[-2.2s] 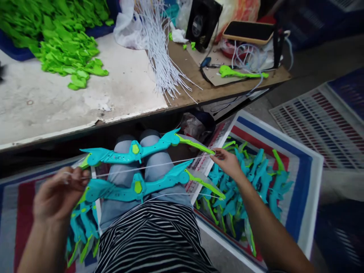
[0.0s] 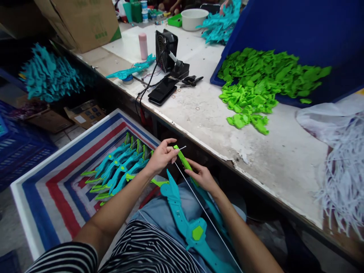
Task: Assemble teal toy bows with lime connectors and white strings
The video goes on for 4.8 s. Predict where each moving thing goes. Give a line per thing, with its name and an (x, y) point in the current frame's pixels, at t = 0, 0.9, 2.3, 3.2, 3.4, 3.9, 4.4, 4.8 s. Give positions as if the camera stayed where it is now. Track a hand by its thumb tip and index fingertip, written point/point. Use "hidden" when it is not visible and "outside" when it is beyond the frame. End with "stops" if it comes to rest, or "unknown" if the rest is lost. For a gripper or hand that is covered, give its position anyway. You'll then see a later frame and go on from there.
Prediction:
teal toy bow with lime tips: (216, 216) (216, 211) (234, 232) (229, 231) (228, 231) stops
teal toy bow with lime tips: (197, 233) (197, 233) (197, 233) (197, 233) (197, 233) (199, 225) (191, 259) (192, 257)
white string: (205, 212) (201, 198) (181, 155) (173, 165) (156, 178) stops
white string: hidden hidden hidden hidden hidden (155, 219) (159, 236) (159, 229)
left hand: (182, 149)/(178, 146) (184, 151)/(187, 152) (176, 152)/(182, 153) (172, 161)/(175, 162) (146, 173)/(149, 173) (144, 208)/(141, 213) (133, 185)/(133, 183) (137, 172)/(134, 175)
right hand: (185, 170)/(182, 159) (217, 127)/(215, 132) (181, 150)/(176, 149) (178, 161)/(174, 160) (176, 165)/(172, 163) (150, 179)/(145, 169) (147, 193)/(146, 177) (147, 192)/(146, 177)

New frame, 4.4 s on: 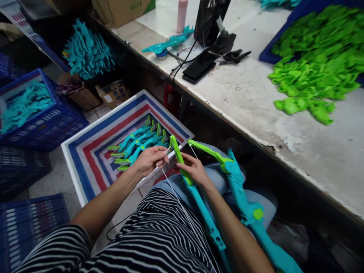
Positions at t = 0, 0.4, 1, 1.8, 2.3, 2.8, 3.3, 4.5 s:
teal toy bow with lime tips: (212, 229) (212, 227) (211, 227) (211, 227) (211, 227) (213, 221) (218, 224) (222, 230)
white string: (181, 205) (178, 199) (180, 197) (182, 196) (186, 196) (200, 175) (209, 202) (214, 199)
left hand: (170, 152)/(167, 153) (173, 143)/(168, 146) (173, 140)/(169, 144) (175, 141)/(171, 143) (179, 139)/(175, 138) (182, 140)/(182, 140) (191, 130)/(193, 131) (193, 140)/(196, 139)
right hand: (176, 165)/(175, 153) (176, 164)/(175, 153) (176, 164)/(176, 153) (177, 164)/(176, 152) (182, 144)/(180, 139) (218, 121)/(217, 126) (188, 144)/(182, 145) (195, 135)/(190, 137)

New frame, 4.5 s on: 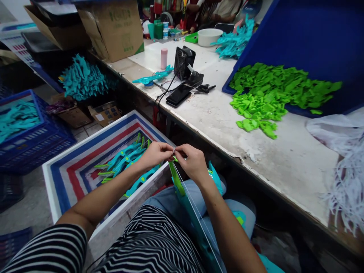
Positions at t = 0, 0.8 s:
teal toy bow with lime tips: (202, 237) (199, 246)
white string: (193, 206) (186, 221)
right hand: (175, 150)/(172, 152) (175, 158)/(171, 159)

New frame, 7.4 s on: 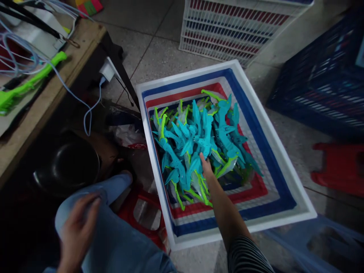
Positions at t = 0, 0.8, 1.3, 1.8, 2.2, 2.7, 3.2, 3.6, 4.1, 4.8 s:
teal toy bow with lime tips: hidden (175, 133) (125, 201) outside outside outside outside outside outside outside
right hand: (198, 152)/(199, 151) (175, 142)/(167, 144) unknown

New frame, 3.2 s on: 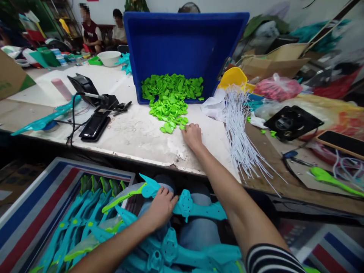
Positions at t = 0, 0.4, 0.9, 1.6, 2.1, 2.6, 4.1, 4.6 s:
teal toy bow with lime tips: (185, 204) (189, 209) (190, 208) (189, 206) (189, 209) (188, 208) (193, 203) (192, 212)
small lime connector: (184, 127) (206, 156) (202, 153) (204, 149) (207, 166) (189, 206) hidden hidden
small lime connector: hidden hidden hidden (212, 148) (200, 151) (200, 151) (207, 160) (212, 167)
left hand: (173, 209)/(178, 196) (183, 222)/(184, 189) (185, 222)/(184, 188) (185, 221)/(184, 188) (186, 199)/(185, 196) (191, 195)/(188, 199) (193, 209)/(186, 202) (197, 212)/(188, 208)
right hand: (183, 130)/(184, 129) (202, 154)/(204, 156) (202, 154)/(202, 151) (207, 149)/(208, 146) (206, 167)/(203, 163) (188, 212)/(185, 205) (210, 157)/(209, 159) (210, 171)/(205, 168)

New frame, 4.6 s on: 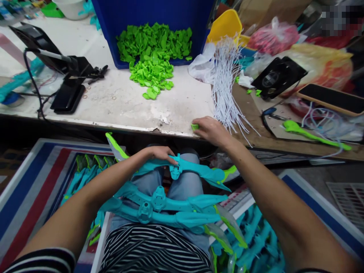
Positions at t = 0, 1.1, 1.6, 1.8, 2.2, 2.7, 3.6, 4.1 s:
teal toy bow with lime tips: (176, 166) (177, 163) (171, 156) stops
white string: hidden hidden (245, 121) (241, 119) (245, 153) (246, 162) (233, 184) (193, 187)
small lime connector: (195, 127) (176, 166) (171, 153) (170, 157) stops
left hand: (180, 166)/(173, 165) (178, 169)/(173, 163) (164, 162)/(175, 159) (163, 166)/(175, 165) (192, 180)/(196, 178) (234, 188)/(237, 190) (198, 167)/(197, 170) (142, 174)/(141, 171)
right hand: (194, 131)/(189, 129) (172, 170)/(177, 152) (238, 139)/(233, 140) (242, 134)/(240, 139) (263, 189)/(260, 189) (270, 193)/(262, 191) (251, 192)/(267, 180) (232, 172)/(230, 164)

